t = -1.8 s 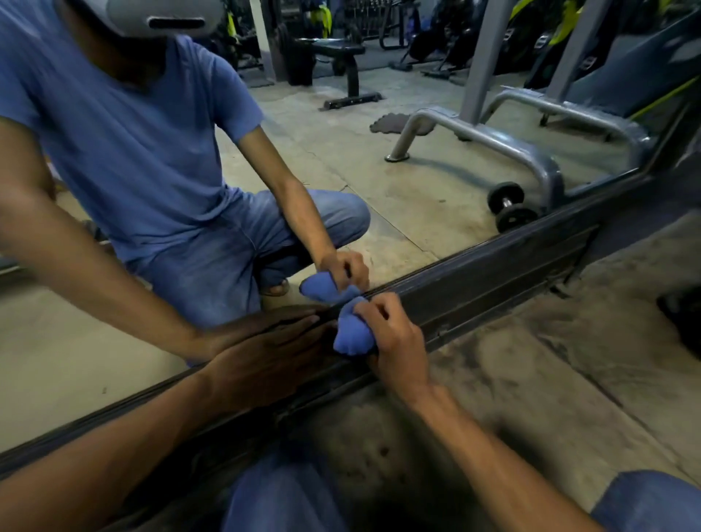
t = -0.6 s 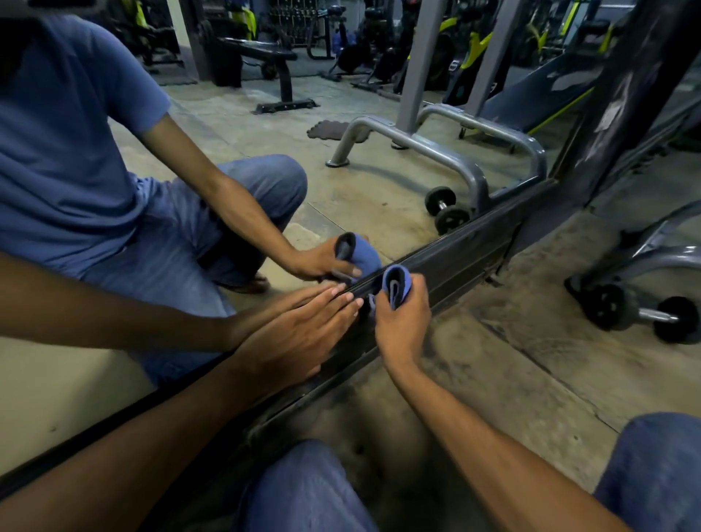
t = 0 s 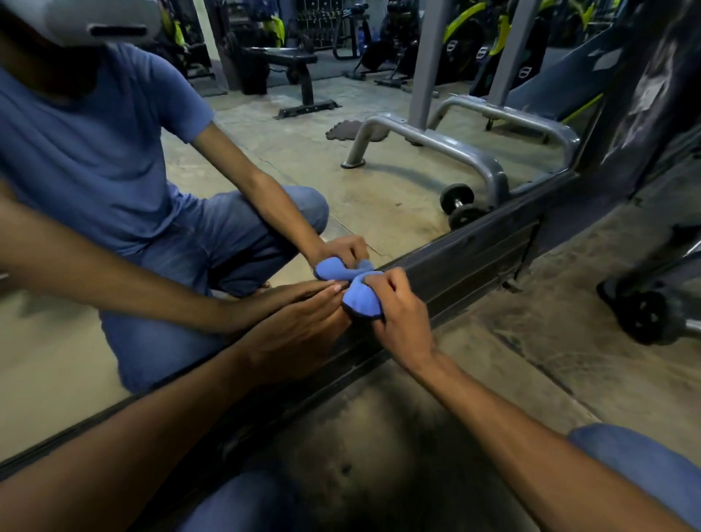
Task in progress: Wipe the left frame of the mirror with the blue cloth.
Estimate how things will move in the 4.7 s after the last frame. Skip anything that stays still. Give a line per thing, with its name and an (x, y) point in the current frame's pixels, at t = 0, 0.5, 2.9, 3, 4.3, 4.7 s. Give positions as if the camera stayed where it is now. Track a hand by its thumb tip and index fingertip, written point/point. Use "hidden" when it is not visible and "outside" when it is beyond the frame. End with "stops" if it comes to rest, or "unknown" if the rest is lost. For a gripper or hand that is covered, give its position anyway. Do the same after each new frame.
two-sided blue and gray cloth: (386, 300) (400, 301) hidden (469, 233) (470, 229) (476, 231)

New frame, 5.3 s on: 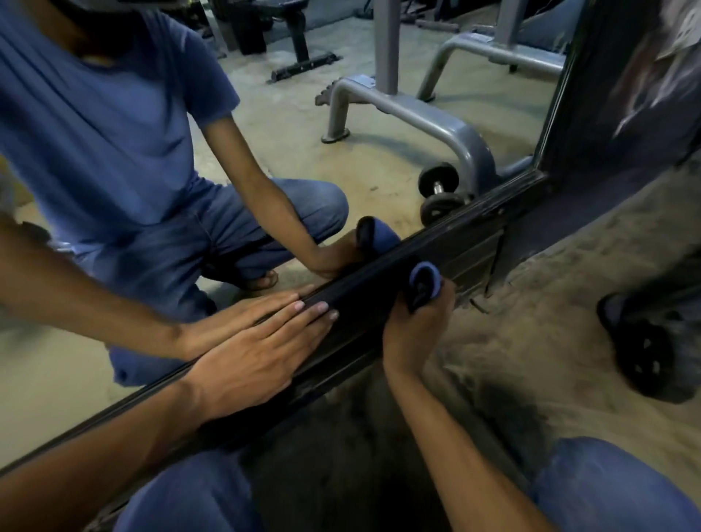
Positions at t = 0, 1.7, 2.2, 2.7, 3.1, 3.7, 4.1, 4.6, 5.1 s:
two-sided blue and gray cloth: (424, 284) hidden hidden (470, 230) (501, 192) (528, 184) (550, 180) (529, 203) (570, 248)

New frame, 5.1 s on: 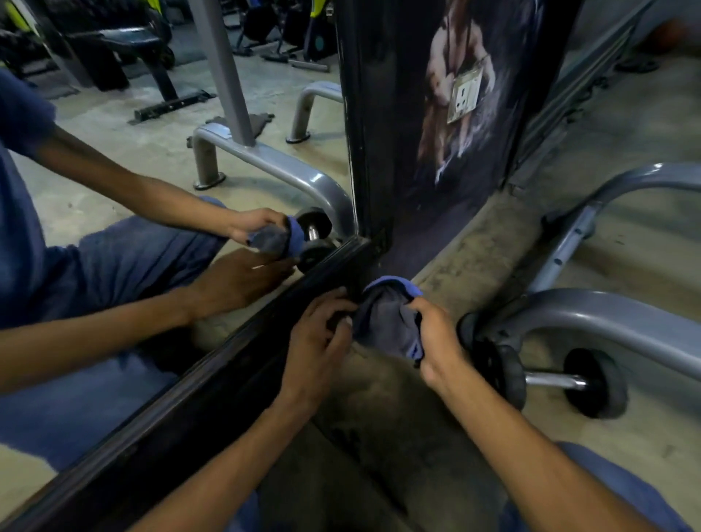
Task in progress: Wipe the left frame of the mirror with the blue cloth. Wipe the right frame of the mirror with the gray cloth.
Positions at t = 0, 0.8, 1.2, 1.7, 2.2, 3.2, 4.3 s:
two-sided blue and gray cloth: (388, 318) (377, 135) hidden hidden hidden hidden hidden
left hand: (347, 320)/(358, 312) (315, 147)/(309, 137) unknown
right hand: (406, 310)/(405, 319) (497, 91)/(433, 74) unknown

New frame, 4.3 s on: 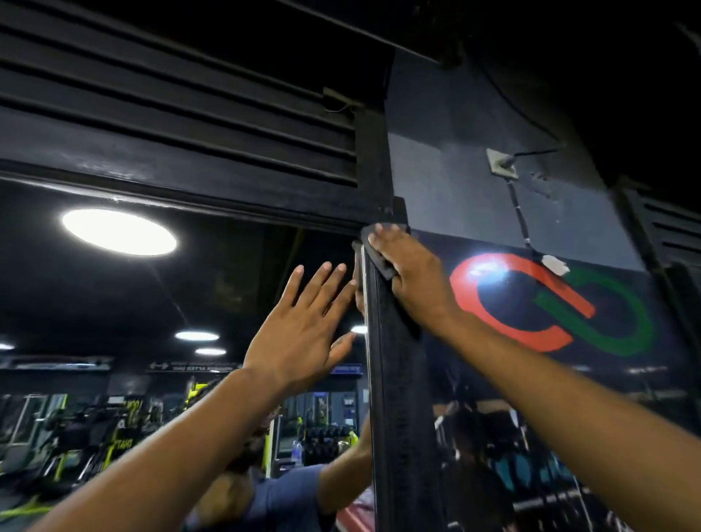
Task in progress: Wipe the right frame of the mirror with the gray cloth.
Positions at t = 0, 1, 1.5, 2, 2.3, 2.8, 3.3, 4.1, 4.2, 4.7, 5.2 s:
two-sided blue and gray cloth: (378, 252) (370, 319) (377, 398) (394, 445) (412, 355) outside outside outside outside outside outside
left hand: (352, 331)/(346, 282) (350, 373)/(343, 317) (349, 436)/(346, 370) (360, 493)/(362, 416) (362, 502)/(363, 417) outside/(358, 475) outside outside outside outside outside
right hand: (384, 261)/(373, 241) (380, 331)/(364, 305) (393, 415)/(367, 390) (409, 465)/(382, 433) (434, 376)/(408, 337) outside/(433, 506) outside outside outside outside outside

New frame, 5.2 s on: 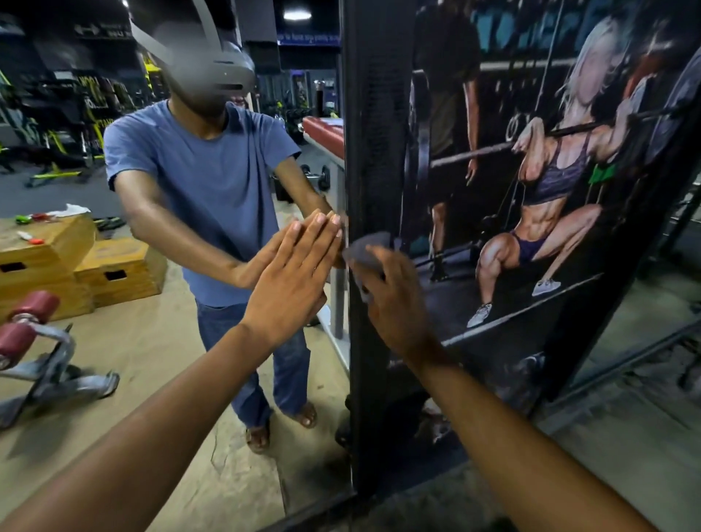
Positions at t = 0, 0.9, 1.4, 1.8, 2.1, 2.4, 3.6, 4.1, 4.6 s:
two-sided blue and gray cloth: (367, 259) (366, 329) (356, 376) (379, 312) (380, 374) (360, 385) (366, 454) (373, 462) (362, 456)
left hand: (322, 279)/(336, 225) (340, 334)/(342, 302) (342, 370)/(334, 340) (342, 372)/(335, 349) (343, 377)/(335, 351) (342, 388)/(335, 363) (345, 431)/(352, 412) (344, 433)/(351, 415) (344, 445)/(348, 422)
right hand: (366, 281)/(360, 258) (363, 334)/(362, 317) (360, 386)/(351, 374) (389, 325)/(378, 309) (385, 378)/(377, 363) (361, 398)/(353, 383) (372, 466)/(358, 453) (376, 471)/(367, 457) (360, 471)/(355, 457)

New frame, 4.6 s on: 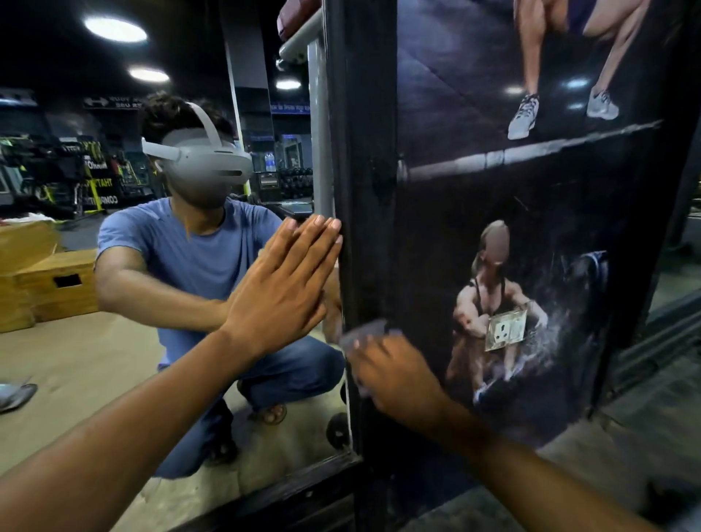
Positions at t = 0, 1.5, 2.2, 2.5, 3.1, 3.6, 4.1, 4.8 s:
two-sided blue and gray cloth: (364, 346) (387, 388) (362, 438) (379, 480) (390, 472) (348, 529) (359, 522) outside
left hand: (327, 283)/(334, 227) (329, 428)/(349, 375) (320, 465)/(345, 409) (326, 469)/(347, 414) (329, 453)/(349, 417) (325, 460)/(347, 424) (329, 501)/(329, 494) outside
right hand: (361, 373)/(352, 350) (400, 403)/(394, 383) (367, 436)/(360, 423) (385, 502)/(383, 480) (391, 479)/(397, 469) (354, 530)/(350, 521) (369, 496)/(361, 486) outside

